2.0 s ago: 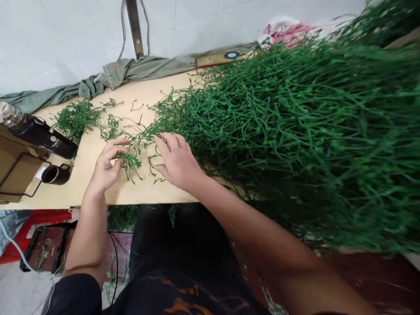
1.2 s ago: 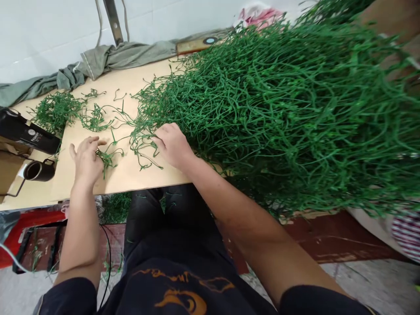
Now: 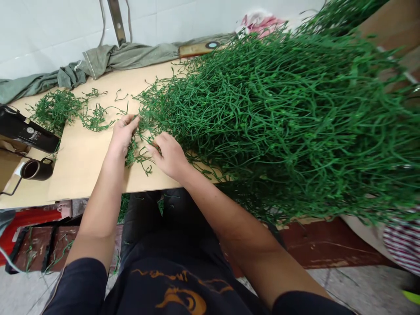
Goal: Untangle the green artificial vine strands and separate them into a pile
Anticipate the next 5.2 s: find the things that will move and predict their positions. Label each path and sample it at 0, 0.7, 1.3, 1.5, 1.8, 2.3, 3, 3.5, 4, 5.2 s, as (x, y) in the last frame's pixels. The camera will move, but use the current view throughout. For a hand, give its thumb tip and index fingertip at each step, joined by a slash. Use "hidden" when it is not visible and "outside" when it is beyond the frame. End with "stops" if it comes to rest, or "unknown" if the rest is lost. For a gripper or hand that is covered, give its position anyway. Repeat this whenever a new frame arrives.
small bunch of green artificial vine strands: (132, 150) (130, 153) (126, 143) (122, 157) (127, 158) (136, 157) (137, 159) (124, 156) (135, 159) (140, 160)
left hand: (140, 115)/(137, 121) (136, 114)/(136, 118) (114, 112)/(119, 116) (118, 109)/(116, 116) (131, 112)/(129, 116) (146, 116)/(142, 120) (144, 116)/(144, 121) (118, 114)/(119, 117) (141, 116)/(142, 120) (150, 114)/(149, 125)
right hand: (148, 146)/(152, 152) (145, 136)/(147, 140) (126, 173)/(130, 178) (151, 143)/(149, 155) (213, 98)/(209, 99) (149, 129)/(154, 128) (151, 136)/(150, 133) (158, 136)/(161, 146) (168, 120)/(174, 102) (157, 125)/(162, 132)

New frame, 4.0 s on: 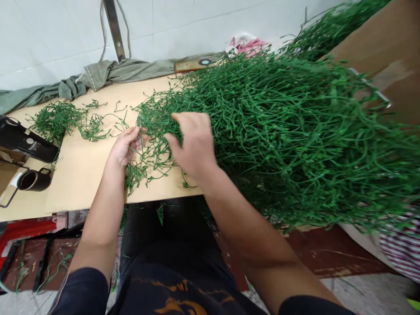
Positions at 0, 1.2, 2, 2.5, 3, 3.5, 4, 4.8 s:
small bunch of green artificial vine strands: (135, 169) (141, 170) (145, 170) (138, 171) (141, 169) (142, 169) (134, 167) (142, 168)
left hand: (141, 128)/(142, 132) (150, 126)/(149, 136) (145, 131)/(141, 136) (144, 122)/(142, 133) (156, 132)/(148, 136) (147, 127)/(145, 132) (132, 123)/(128, 130) (153, 126)/(149, 136)
right hand: (169, 133)/(173, 116) (157, 137)/(162, 144) (152, 146)/(155, 155) (210, 112)/(209, 115) (157, 139)/(158, 134) (159, 137)/(165, 148) (201, 124)/(194, 133) (155, 140)/(158, 145)

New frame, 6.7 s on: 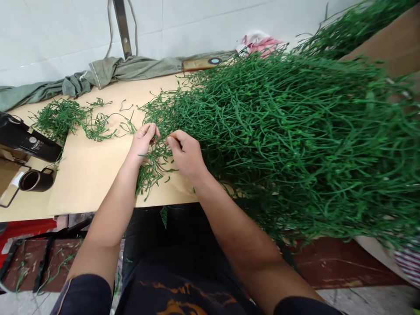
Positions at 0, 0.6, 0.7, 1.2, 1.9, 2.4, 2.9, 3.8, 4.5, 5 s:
small bunch of green artificial vine strands: (148, 169) (143, 171) (144, 170) (151, 172) (188, 182) (237, 193) (286, 175) (325, 108) (246, 128) (199, 148)
left hand: (157, 121)/(155, 136) (130, 115)/(135, 130) (137, 112)/(142, 128) (171, 112)/(170, 120) (154, 122)/(155, 128) (153, 103)/(150, 105) (224, 155)/(217, 147) (265, 266)/(232, 256) (221, 165)/(215, 154) (180, 161)/(177, 172)
right hand: (168, 140)/(168, 147) (265, 111)/(244, 112) (306, 92)/(310, 64) (153, 150)/(155, 148) (172, 144)/(175, 155) (249, 135)/(240, 152) (362, 92)/(293, 125) (367, 44)/(323, 83) (282, 80)/(262, 102) (199, 133)/(204, 142)

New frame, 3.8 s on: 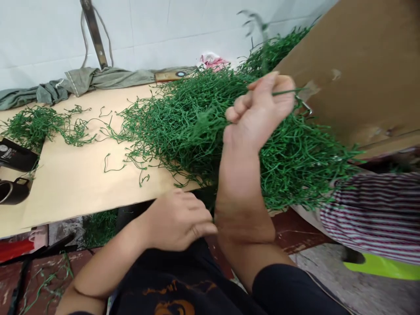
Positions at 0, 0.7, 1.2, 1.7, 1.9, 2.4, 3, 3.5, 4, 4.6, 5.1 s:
small bunch of green artificial vine strands: (246, 109) (199, 126) (169, 145) (158, 156) (150, 158) (188, 97) (174, 120) (170, 133) (197, 106) (177, 129) (176, 138)
left hand: (218, 228)/(200, 230) (187, 158)/(183, 150) (155, 158)/(154, 168) (161, 180)/(160, 199) (150, 184)/(147, 207) (137, 181)/(135, 206) (153, 137)/(151, 128) (167, 156)/(163, 172) (173, 183)/(171, 198) (170, 140)/(170, 138) (170, 151)/(167, 164)
right hand: (258, 68)/(241, 93) (211, 90)/(204, 106) (166, 132)/(172, 140) (157, 126)/(164, 139) (151, 128)/(156, 139) (176, 64)/(181, 86) (177, 91)/(174, 113) (168, 98)/(168, 115) (193, 67)/(191, 88) (175, 94)/(172, 112) (167, 98)/(166, 114)

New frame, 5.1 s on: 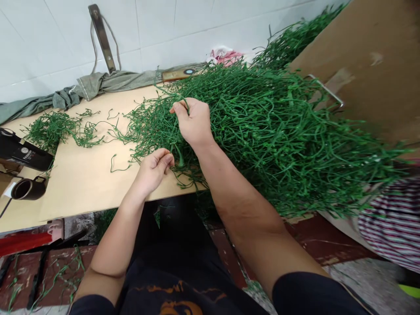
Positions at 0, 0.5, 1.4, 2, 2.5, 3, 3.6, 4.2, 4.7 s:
small bunch of green artificial vine strands: (179, 140) (173, 123) (170, 137) (157, 137) (161, 146) (157, 151) (146, 153) (156, 138) (153, 145)
left hand: (173, 153)/(170, 166) (151, 154)/(151, 151) (162, 157)/(160, 165) (139, 151)/(138, 143) (158, 154)/(157, 162) (157, 169)/(152, 186) (142, 178)/(137, 198) (134, 149)/(133, 147) (149, 150)/(147, 166)
right hand: (170, 101)/(170, 116) (176, 88)/(172, 106) (166, 103)/(165, 121) (160, 104)/(158, 117) (155, 113)/(154, 128) (156, 113)/(152, 129) (139, 108)/(142, 119) (157, 93)/(154, 119) (151, 108)/(153, 127)

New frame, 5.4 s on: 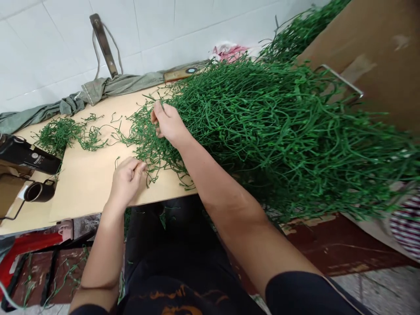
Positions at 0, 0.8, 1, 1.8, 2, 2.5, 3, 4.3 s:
small bunch of green artificial vine strands: (154, 143) (150, 157) (144, 158) (147, 158) (147, 158) (144, 163) (149, 151) (148, 151)
left hand: (143, 168)/(143, 175) (145, 161)/(147, 171) (139, 160)/(140, 173) (130, 158)/(132, 155) (141, 155)/(140, 154) (143, 167)/(140, 183) (139, 162)/(138, 155) (147, 169)/(147, 178)
right hand: (155, 96)/(155, 118) (137, 126)/(147, 142) (126, 130)/(138, 142) unknown

